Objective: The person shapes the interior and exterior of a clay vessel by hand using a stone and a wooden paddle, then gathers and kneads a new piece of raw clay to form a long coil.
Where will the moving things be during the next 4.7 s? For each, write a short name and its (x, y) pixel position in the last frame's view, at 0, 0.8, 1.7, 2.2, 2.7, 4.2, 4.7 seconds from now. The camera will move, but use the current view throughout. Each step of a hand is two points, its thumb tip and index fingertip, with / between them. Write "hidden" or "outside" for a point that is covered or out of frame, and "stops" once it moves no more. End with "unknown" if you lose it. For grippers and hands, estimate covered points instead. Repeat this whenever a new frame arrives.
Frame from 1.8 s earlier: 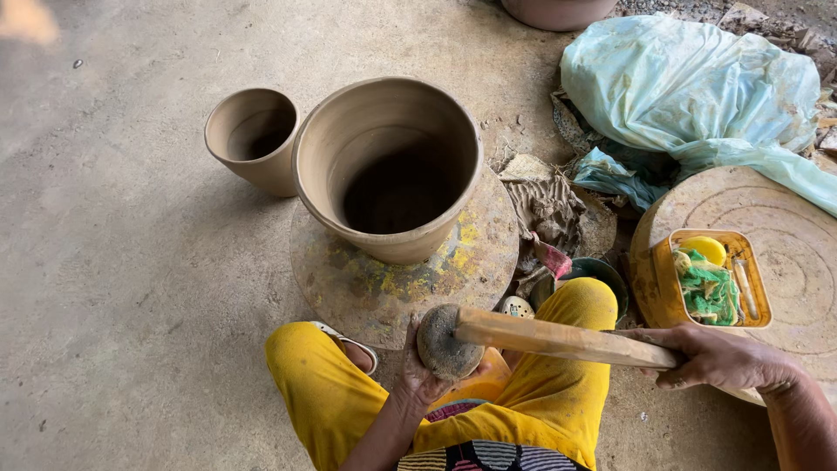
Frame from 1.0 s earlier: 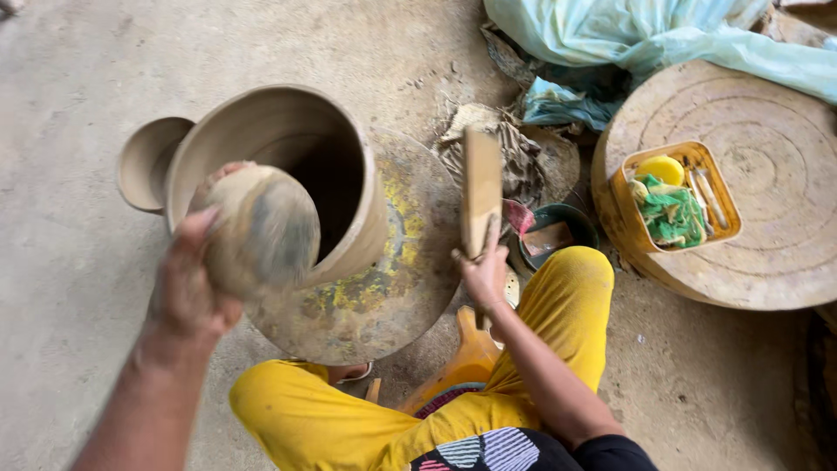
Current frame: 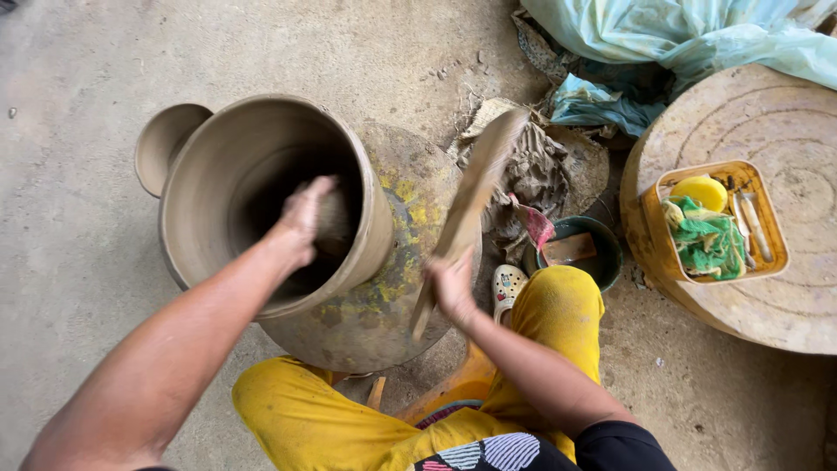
round grey stone: (332, 220) (339, 224) (337, 234) (347, 230) (351, 233) (353, 238) (364, 230)
wooden paddle: (468, 216) (393, 235) (454, 210) (422, 239) (426, 220) (485, 216) (414, 241)
large clay pot: (272, 207) (271, 215) (277, 222) (278, 214) (285, 217) (286, 217) (284, 209)
left hand: (331, 181)/(336, 194) (334, 188)/(346, 192) (337, 192)/(344, 210) (347, 194)/(340, 202) (356, 194)/(352, 193) (353, 200)/(352, 204) (369, 193)/(365, 193)
right hand: (427, 252)/(437, 237) (413, 291)/(424, 229) (427, 281)/(441, 235) (414, 289)/(424, 262) (426, 293)/(436, 234) (431, 275)/(449, 235) (409, 312)/(436, 250)

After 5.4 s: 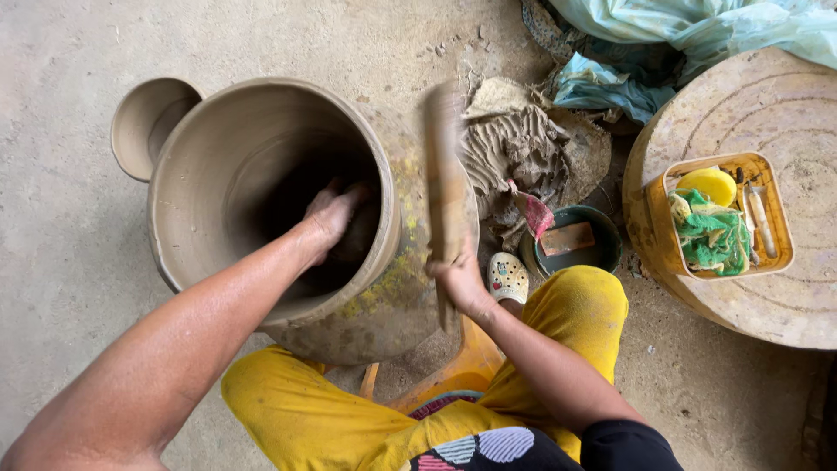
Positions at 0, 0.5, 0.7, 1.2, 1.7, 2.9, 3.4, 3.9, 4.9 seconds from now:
round grey stone: (354, 225) (359, 218) (347, 215) (346, 216) (347, 207) (351, 207) stops
wooden paddle: (445, 199) (467, 215) (439, 202) (469, 216) (498, 177) (416, 201) (481, 193) (404, 219) (409, 222)
left hand: (365, 187)/(354, 176) (363, 176)/(353, 171) (357, 168)/(346, 163) (353, 173)/(350, 180) (350, 165)/(351, 166) (356, 161)/(352, 159) (347, 172)/(340, 166) stops
right hand: (431, 281)/(452, 221) (424, 267)/(462, 226) (427, 286)/(446, 231) (423, 267)/(450, 238) (435, 254)/(461, 202) (428, 287)/(437, 218) (434, 255)/(447, 227) (411, 292)/(429, 227) (416, 290)/(433, 225)

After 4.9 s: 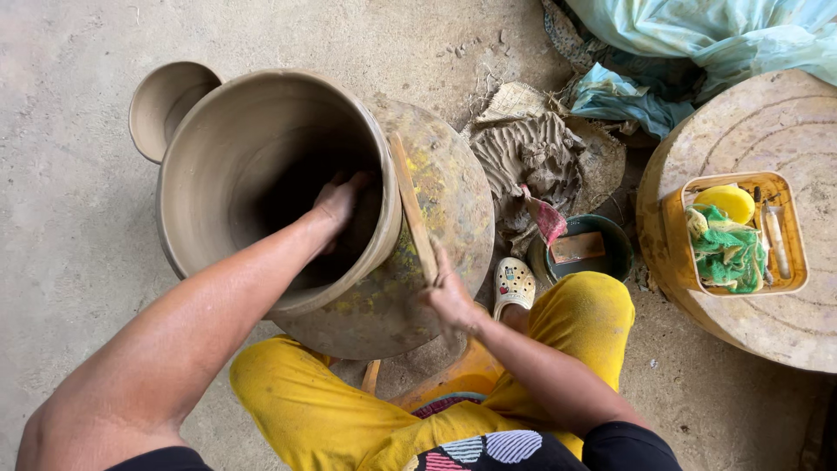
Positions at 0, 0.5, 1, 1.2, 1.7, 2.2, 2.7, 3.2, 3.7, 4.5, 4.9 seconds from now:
round grey stone: (361, 213) (348, 206) (352, 216) (354, 213) (339, 193) (343, 185) (347, 187) (349, 189) (363, 189) stops
wooden paddle: (416, 225) (462, 194) (404, 231) (406, 223) (407, 197) (491, 186) (407, 202) (500, 183) (418, 207) stops
left hand: (363, 174)/(350, 172) (350, 169)/(344, 169) (360, 171)/(360, 169) (358, 171)/(350, 169) (337, 166)/(331, 145) (339, 156)/(336, 141) (344, 159)/(343, 141) (348, 164)/(346, 145) (368, 161)/(363, 142) stops
right hand: (420, 294)/(440, 230) (428, 267)/(448, 223) (397, 300)/(429, 245) (404, 288)/(425, 219) (422, 275)/(425, 220) (431, 252)/(444, 219) (424, 282)/(432, 220) (432, 259)/(444, 231) (418, 285)/(434, 216) (419, 274)/(420, 245) (422, 285)/(435, 228)

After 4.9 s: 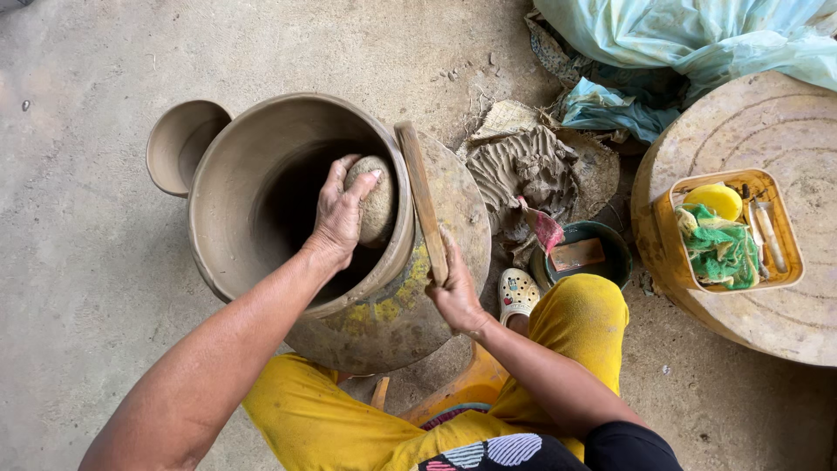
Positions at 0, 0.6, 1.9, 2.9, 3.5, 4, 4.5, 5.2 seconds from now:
round grey stone: (371, 200) (359, 198) (366, 195) (353, 202) (352, 200) (363, 207) (363, 209) (368, 214)
wooden paddle: (425, 217) (501, 183) (418, 218) (438, 203) (461, 188) (417, 223) (431, 216) (424, 216)
left hand: (374, 173)/(368, 158) (361, 172)/(353, 154) (370, 165)/(360, 153) (362, 181)/(343, 163) (357, 171)/(335, 157) (365, 176)/(342, 164) (361, 171)/(343, 162) (366, 180)/(343, 171)
right hand: (430, 293)/(439, 237) (442, 257)/(447, 234) (420, 269)/(427, 263) (433, 283)/(441, 227) (436, 266)/(460, 209) (426, 290)/(413, 270) (424, 274)/(440, 223) (429, 284)/(434, 229)

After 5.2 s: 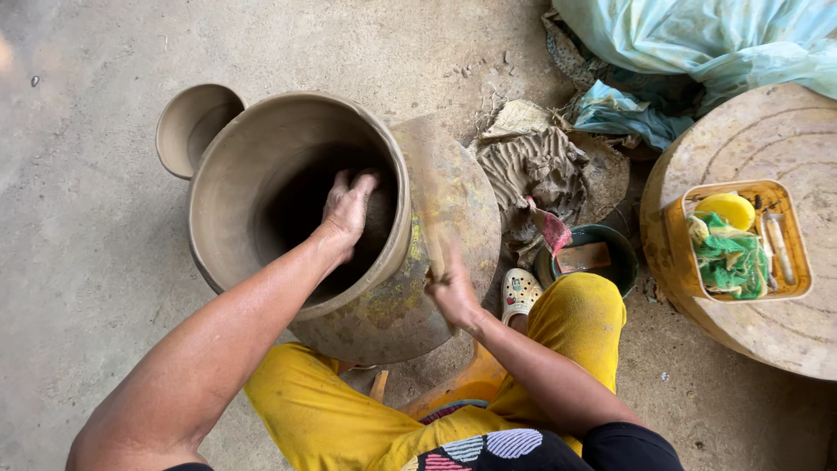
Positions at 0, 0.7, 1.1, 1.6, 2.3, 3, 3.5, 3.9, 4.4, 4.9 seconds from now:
wooden paddle: (429, 216) (419, 222) (420, 223) (425, 223) (426, 222) (430, 219) (438, 209) (463, 206) (451, 187) (439, 218)
left hand: (374, 178)/(351, 168) (370, 177)/(341, 174) (374, 180)/(343, 180) (381, 186)/(363, 179) (380, 180)/(352, 168) (390, 178)/(366, 164) (369, 180)/(373, 162) (376, 180)/(374, 165) (380, 170)/(370, 152) (389, 180)/(374, 159)
right hand: (432, 284)/(438, 229) (430, 283)/(425, 260) (425, 299)/(435, 235) (432, 292)/(439, 237) (426, 295)/(446, 234) (432, 293)/(446, 233) (441, 284)/(445, 240) (445, 283)/(466, 228) (447, 270)/(460, 214) (438, 276)/(441, 240)

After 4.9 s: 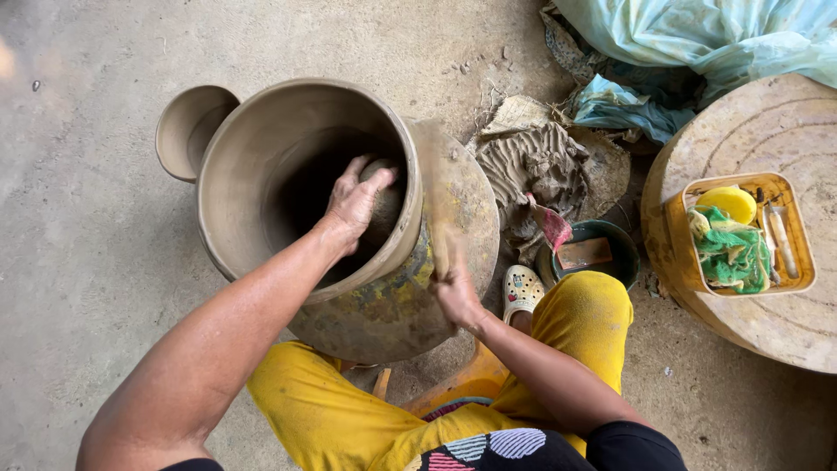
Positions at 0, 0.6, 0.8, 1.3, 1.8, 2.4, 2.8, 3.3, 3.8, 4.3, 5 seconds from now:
round grey stone: (381, 201) (370, 201) (376, 202) (369, 202) (364, 203) (369, 199) (359, 169) (349, 175) (363, 178) (364, 176) (373, 183)
wooden paddle: (439, 216) (479, 208) (425, 217) (422, 212) (482, 197) (416, 217) (412, 191) (444, 171) (424, 194) (414, 188) (423, 191)
large clay pot: (310, 191) (304, 188) (303, 194) (297, 200) (298, 196) (300, 205) (296, 192) (299, 200) (297, 202) (302, 206) (308, 206)
left hand: (390, 176)/(376, 156) (378, 175)/(368, 158) (383, 172)/(366, 156) (373, 176)/(358, 158) (370, 177)/(362, 160) (372, 162)/(355, 153) (350, 150)/(339, 121) (336, 153)/(330, 124) (352, 159)/(346, 127) (352, 154)/(347, 125) (362, 162)/(357, 131)
right hand: (438, 273)/(442, 238) (432, 273)/(442, 245) (427, 285)/(445, 226) (432, 284)/(443, 234) (433, 282)/(451, 230) (421, 282)/(435, 221) (425, 264)/(431, 209) (439, 252)/(445, 197) (425, 263)/(423, 228) (432, 262)/(433, 211) (438, 269)/(443, 219)

